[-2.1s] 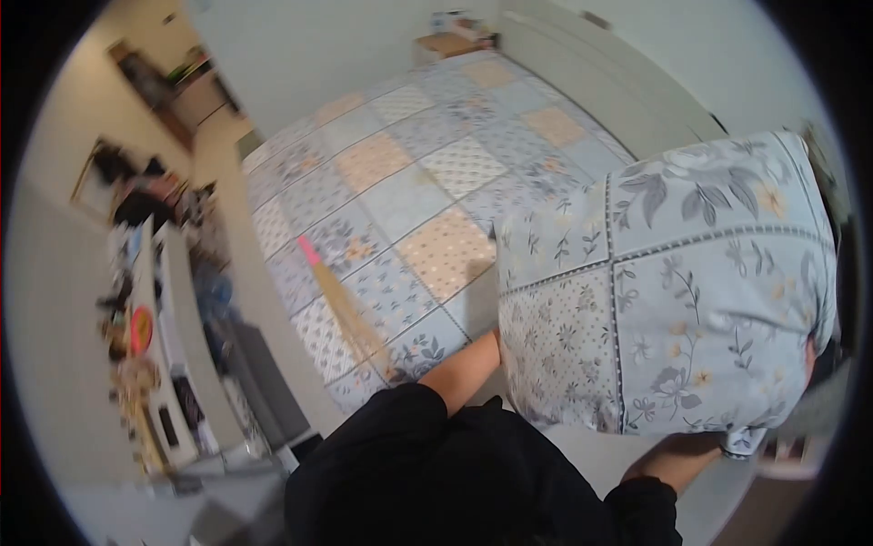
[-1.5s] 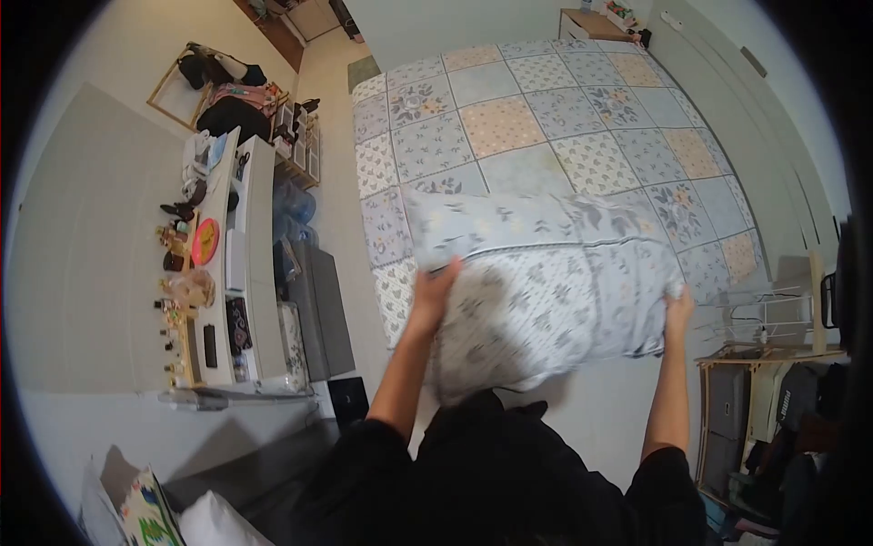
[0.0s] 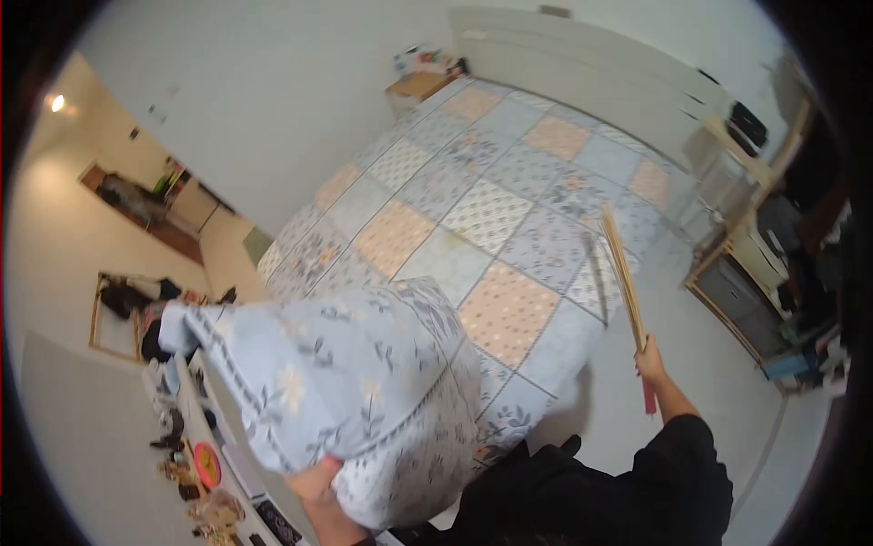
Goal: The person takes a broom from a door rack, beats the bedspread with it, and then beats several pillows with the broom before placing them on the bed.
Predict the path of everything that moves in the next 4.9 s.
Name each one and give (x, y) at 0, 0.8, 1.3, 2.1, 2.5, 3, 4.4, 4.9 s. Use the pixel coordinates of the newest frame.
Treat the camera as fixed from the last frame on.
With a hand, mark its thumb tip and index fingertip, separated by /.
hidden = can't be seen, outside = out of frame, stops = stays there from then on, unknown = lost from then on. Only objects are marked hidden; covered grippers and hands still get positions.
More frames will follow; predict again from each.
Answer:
straw broom with pink handle: (632, 307) (697, 411) (708, 320) (685, 448) (693, 450) (695, 471) (720, 472) (752, 453)
floral patchwork pillow: (357, 389) (535, 353) (612, 304) (747, 337) (749, 367) (758, 412) (734, 365) (743, 373)
left hand: (326, 447)/(287, 407) (457, 361)/(458, 368) (575, 249)/(579, 258) (827, 248)/(813, 230) (824, 285)/(818, 287) (837, 349)/(832, 347) (813, 303)/(809, 299) (826, 314)/(822, 309)
right hand: (638, 352)/(642, 341) (681, 451)/(689, 441) (683, 388)/(689, 371) (657, 428)/(667, 421) (655, 436)/(673, 426) (661, 455)/(673, 446) (654, 464)/(673, 459) (687, 463)/(707, 453)

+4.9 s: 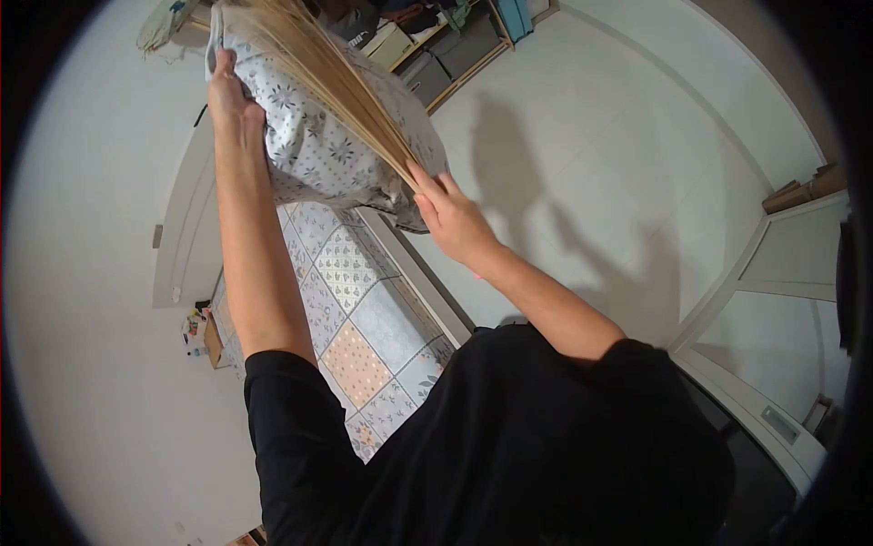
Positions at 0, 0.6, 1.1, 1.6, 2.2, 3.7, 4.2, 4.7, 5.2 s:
straw broom with pink handle: (366, 120) (472, 179) (483, 213) (568, 211) (513, 163) (397, 182) (419, 177) (445, 130) (423, 161)
floral patchwork pillow: (334, 136) (345, 117) (338, 109) (247, 199) (371, 307) (261, 227) (274, 230) (273, 184) (305, 182)
left hand: (227, 50)/(246, 43) (228, 32)/(245, 31) (237, 35)/(261, 33) (204, 260)/(204, 246) (340, 380)/(353, 384) (192, 205)/(206, 201) (166, 182)/(180, 174) (162, 104)/(177, 130) (200, 115)/(213, 110)
right hand: (451, 201)/(443, 169) (484, 215)/(479, 195) (500, 243)/(498, 235) (563, 242)/(568, 234) (535, 198)/(542, 179) (412, 259)/(405, 231) (446, 279)/(443, 252) (469, 205)/(464, 182) (458, 232)/(451, 204)

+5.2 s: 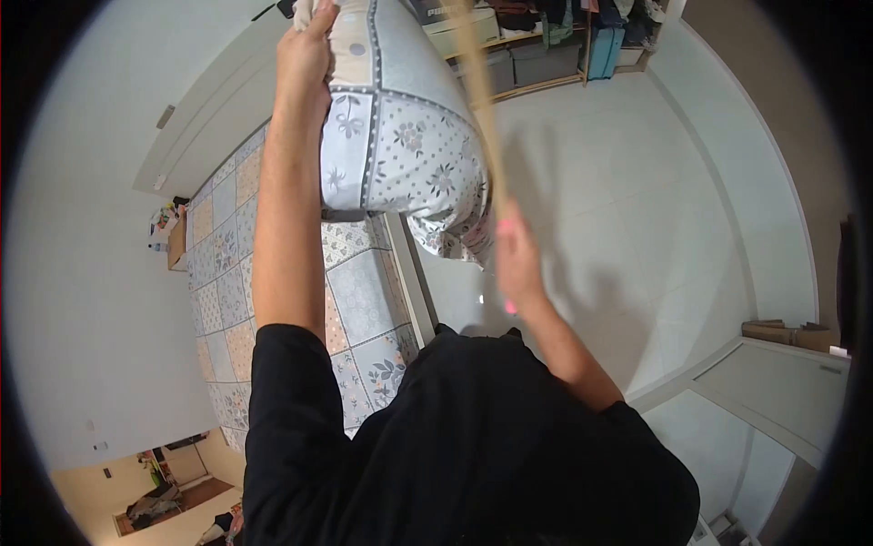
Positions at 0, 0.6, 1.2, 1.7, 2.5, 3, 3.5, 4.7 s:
straw broom with pink handle: (491, 150) (446, 152) (341, 238) (311, 300) stops
floral patchwork pillow: (402, 123) (323, 121) (187, 268) (167, 261) (255, 117) (275, 138) (280, 126) hidden
left hand: (332, 7)/(339, 10) (227, 84)/(236, 82) (124, 272)/(120, 277) (135, 272)/(131, 278) (295, 93)/(294, 92) (298, 177)/(309, 188) (302, 143)/(308, 160) (427, 258)/(434, 269)
right hand: (513, 230)/(516, 202) (467, 213)/(465, 190) (363, 234)/(357, 220) (280, 193)/(282, 207) (324, 112)/(323, 130) (312, 103)/(324, 107) (334, 87)/(345, 84) (319, 233)/(304, 237)

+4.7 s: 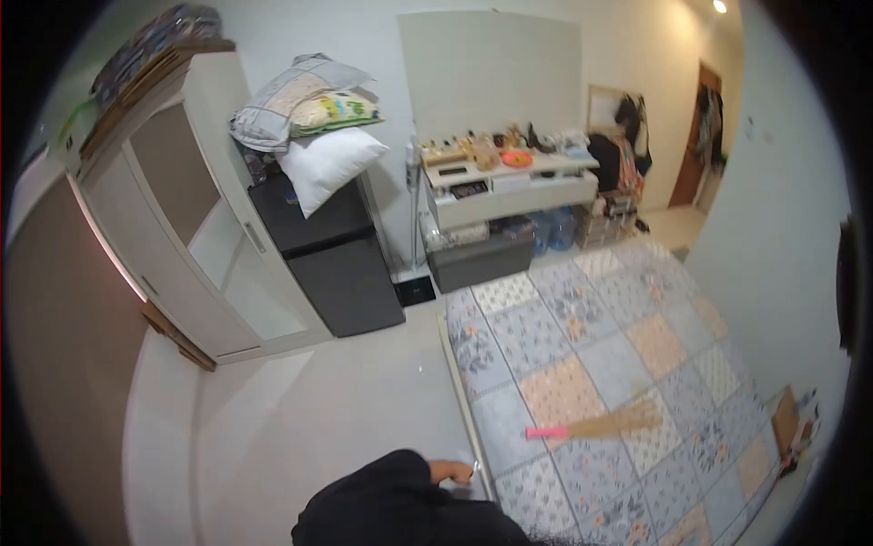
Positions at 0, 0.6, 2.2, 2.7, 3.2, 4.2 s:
straw broom with pink handle: (593, 427) (593, 427) (593, 427) (593, 427) (593, 427) (617, 479)
floral patchwork pillow with beige dotted panel: (293, 98) (293, 98) hidden (593, 298) (545, 357) (530, 362)
left hand: (470, 485)/(468, 477) (281, 205)/(285, 207) unknown
right hand: (587, 513)/(607, 507) (495, 364)/(510, 353) unknown

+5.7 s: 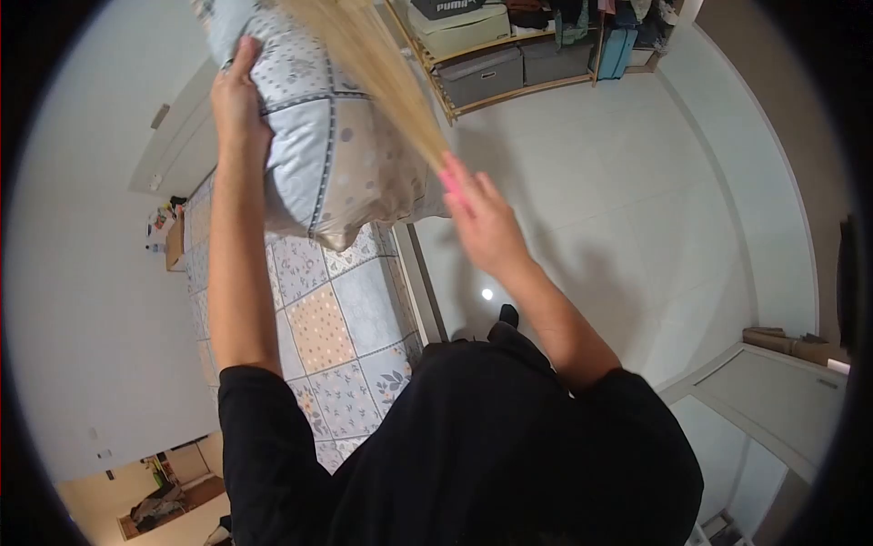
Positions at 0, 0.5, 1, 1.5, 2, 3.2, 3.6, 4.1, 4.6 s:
straw broom with pink handle: (404, 106) (430, 107) (386, 157) (415, 153) (439, 133) (467, 127) (473, 152) (439, 136) (524, 217)
floral patchwork pillow with beige dotted panel: (334, 116) (362, 125) (340, 125) (320, 102) (355, 92) (345, 107) (322, 86) (315, 84) (312, 122)
left hand: (244, 43)/(258, 35) (274, 44)/(282, 41) (246, 35)/(255, 27) (200, 27)/(216, 14) outside (289, 9)/(287, 11) outside (221, 6)/(228, 2) (236, 38)/(233, 49)
right hand: (466, 200)/(466, 163) (486, 170)/(485, 138) (454, 226)/(454, 194) (469, 215)/(465, 200) (471, 173)/(468, 154) (488, 164)/(488, 147) (485, 193)/(487, 183) (468, 181)/(468, 168) (529, 233)/(529, 221)

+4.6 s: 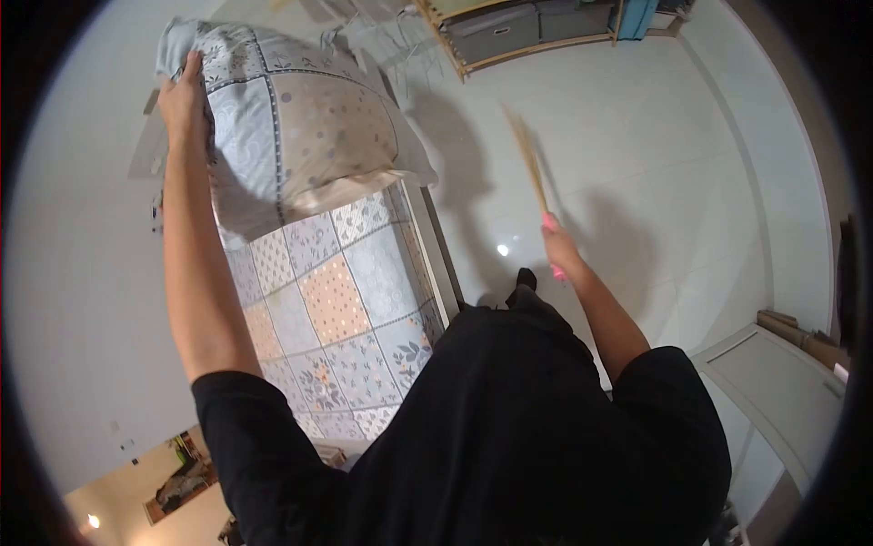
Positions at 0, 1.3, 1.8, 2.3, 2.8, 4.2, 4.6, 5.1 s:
straw broom with pink handle: (539, 191) (495, 203) (311, 154) (424, 178) (442, 207) (406, 183) (342, 198) (345, 198)
floral patchwork pillow with beige dotted panel: (300, 130) (359, 274) (253, 259) (232, 212) (244, 214) (249, 204) (251, 204) (180, 295)
left hand: (190, 55)/(191, 63) (318, 343)/(337, 344) (220, 273)/(224, 263) (152, 219)/(156, 201) (147, 219)/(157, 200) (160, 201)/(163, 188) (167, 202)/(172, 191) (127, 369)/(125, 366)
right hand: (544, 223)/(545, 208) (520, 259)/(525, 232) (352, 213)/(356, 185) (436, 213)/(436, 196) (450, 235)/(453, 217) (434, 232)/(431, 208) (419, 267)/(411, 237) (393, 230)/(384, 207)

